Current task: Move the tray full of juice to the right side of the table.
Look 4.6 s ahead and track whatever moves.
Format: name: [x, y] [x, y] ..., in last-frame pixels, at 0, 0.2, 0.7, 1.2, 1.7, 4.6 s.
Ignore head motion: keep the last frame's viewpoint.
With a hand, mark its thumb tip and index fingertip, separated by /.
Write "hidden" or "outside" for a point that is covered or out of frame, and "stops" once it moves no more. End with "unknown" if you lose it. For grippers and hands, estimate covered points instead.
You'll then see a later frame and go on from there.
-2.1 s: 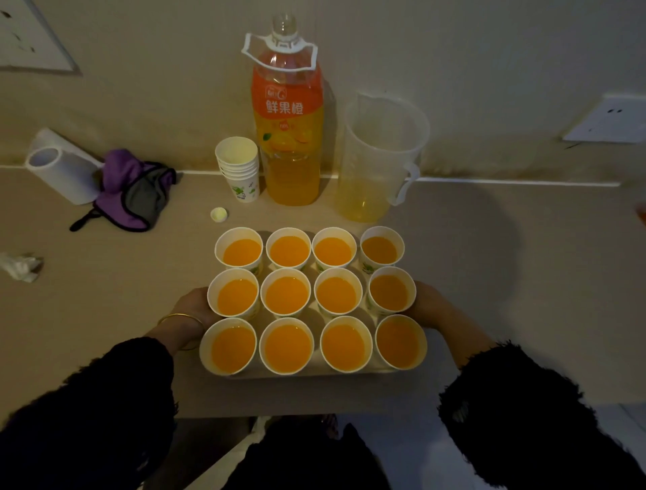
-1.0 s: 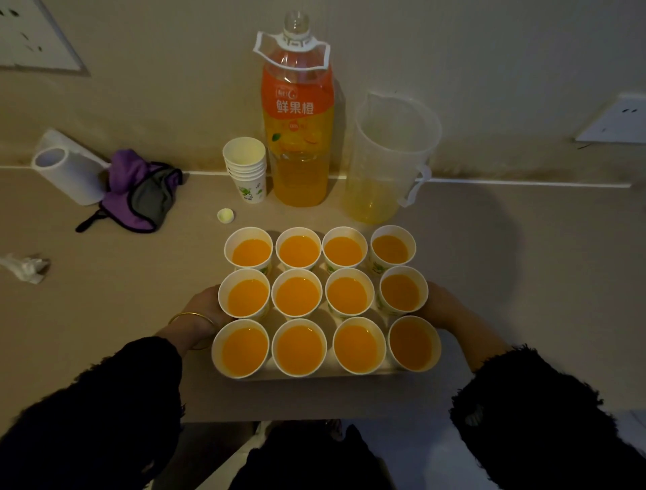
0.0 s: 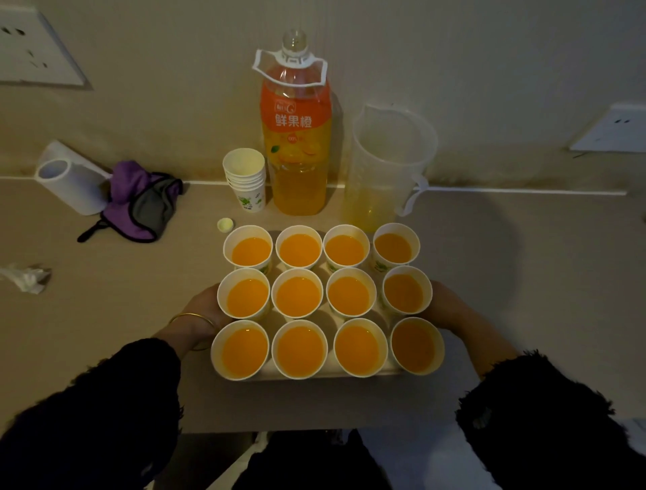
tray of juice-filled paper cups: [325, 305] [323, 305] [331, 305] [352, 299] [390, 287] hidden
left hand: [263, 321]/[252, 294] [259, 321]/[250, 292] [250, 322]/[250, 289] [268, 311]/[268, 278] [318, 302]/[305, 275] unknown
right hand: [394, 289]/[396, 290] [391, 292]/[394, 291] [404, 312]/[404, 293] [430, 311]/[432, 288] [467, 295]/[463, 276] unknown

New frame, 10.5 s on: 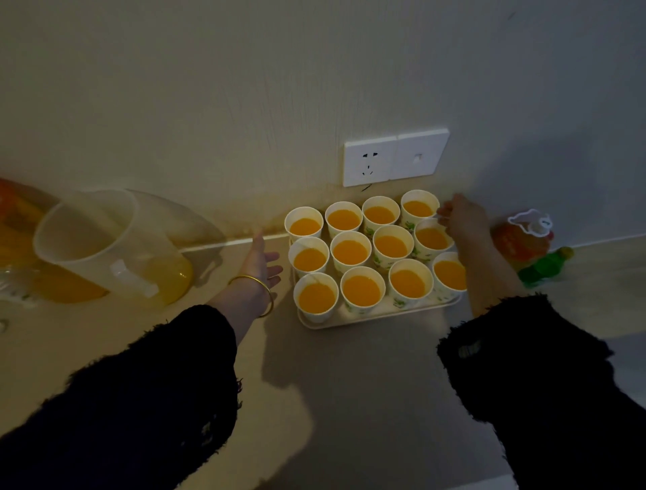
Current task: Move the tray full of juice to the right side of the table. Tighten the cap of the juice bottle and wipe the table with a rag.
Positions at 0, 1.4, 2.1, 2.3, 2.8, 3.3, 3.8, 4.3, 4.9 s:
left hand: [260, 236]/[282, 258] [8, 332]/[25, 344] outside outside outside outside outside outside outside
right hand: [453, 199]/[436, 207] [101, 266]/[87, 276] [28, 343]/[18, 353] [29, 355]/[22, 364] [32, 359]/[14, 371] outside outside outside outside

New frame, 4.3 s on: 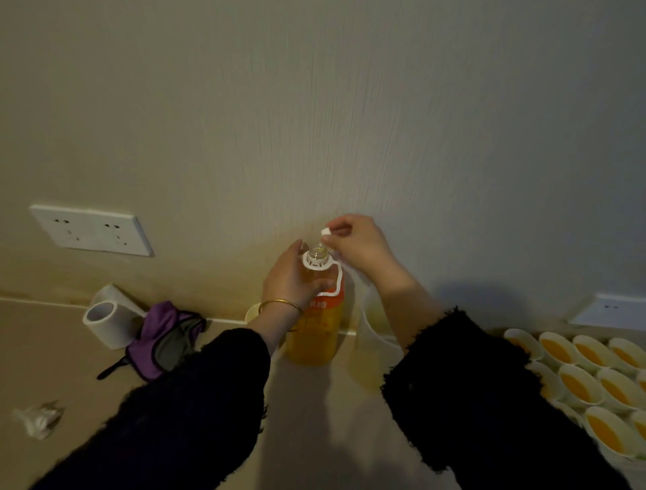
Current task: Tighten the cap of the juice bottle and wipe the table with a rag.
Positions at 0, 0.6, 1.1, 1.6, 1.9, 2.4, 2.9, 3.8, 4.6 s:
white bottle cap: [326, 232] [316, 247] [318, 248] [314, 245] stops
left hand: [335, 279]/[303, 240] [335, 281]/[310, 258] stops
right hand: [321, 235]/[325, 226] [309, 251]/[308, 234] [317, 251]/[302, 242] [297, 251]/[318, 238] [300, 243]/[313, 239] [312, 256]/[305, 240] [297, 244]/[312, 237] [295, 243]/[317, 241] [302, 243]/[313, 237]

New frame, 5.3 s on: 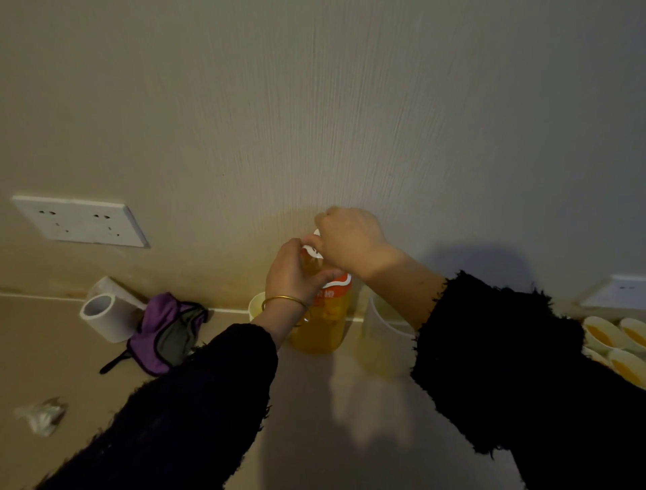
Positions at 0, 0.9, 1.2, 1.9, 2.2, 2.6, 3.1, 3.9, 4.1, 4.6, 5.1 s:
purple and gray rag: [166, 331] [166, 331] [166, 331] [161, 329] [164, 333] [201, 387] outside outside outside [426, 481] [470, 435]
translucent plastic pitcher: [387, 333] [387, 333] [387, 333] [387, 333] [387, 333] [387, 333] [387, 333] [387, 333] [387, 333] [411, 325] [404, 324]
left hand: [344, 270]/[313, 244] [331, 268]/[313, 252] [312, 255]/[293, 235] [210, 348]/[204, 355] [194, 362]/[190, 362] [234, 432]/[231, 431] [277, 410]/[295, 404] [320, 429]/[325, 412] [330, 419]/[333, 410] [430, 360]/[439, 361] [426, 346]/[440, 361]
right hand: [305, 225]/[317, 219] [308, 229]/[329, 228] [319, 227]/[339, 213] [266, 343]/[265, 362] [275, 359]/[274, 373] [273, 385]/[275, 401] [280, 463]/[272, 434] [365, 443]/[356, 426] [420, 452]/[429, 425] [428, 443]/[422, 415] [427, 421]/[433, 392]

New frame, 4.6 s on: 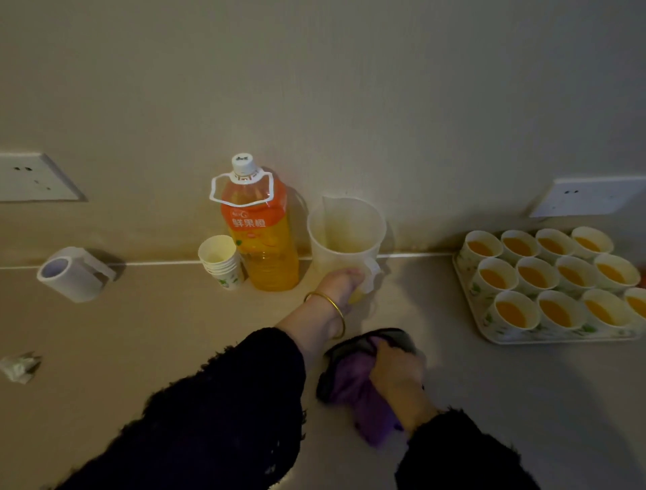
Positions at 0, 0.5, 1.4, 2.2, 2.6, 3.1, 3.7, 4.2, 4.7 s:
purple and gray rag: [365, 382] [409, 342] [400, 292] [341, 342] [400, 349] [352, 325] [359, 359] [406, 293] [420, 265]
translucent plastic pitcher: [345, 245] [340, 248] [358, 220] [358, 237] [365, 249] [361, 234] [356, 251] [357, 266] [362, 282]
left hand: [363, 275]/[369, 273] [362, 264]/[371, 274] [328, 236]/[337, 256] [327, 254]/[331, 271] [334, 263]/[337, 281] [329, 252]/[332, 270] [326, 259]/[326, 273] [319, 263]/[317, 282] [322, 272]/[319, 286]
right hand: [379, 356]/[376, 335] [381, 339]/[388, 315] [379, 278]/[393, 263] [312, 332]/[315, 305] [374, 327]/[389, 306] [325, 309]/[333, 293] [351, 349]/[344, 342] [428, 275]/[414, 266] [432, 227]/[408, 226]

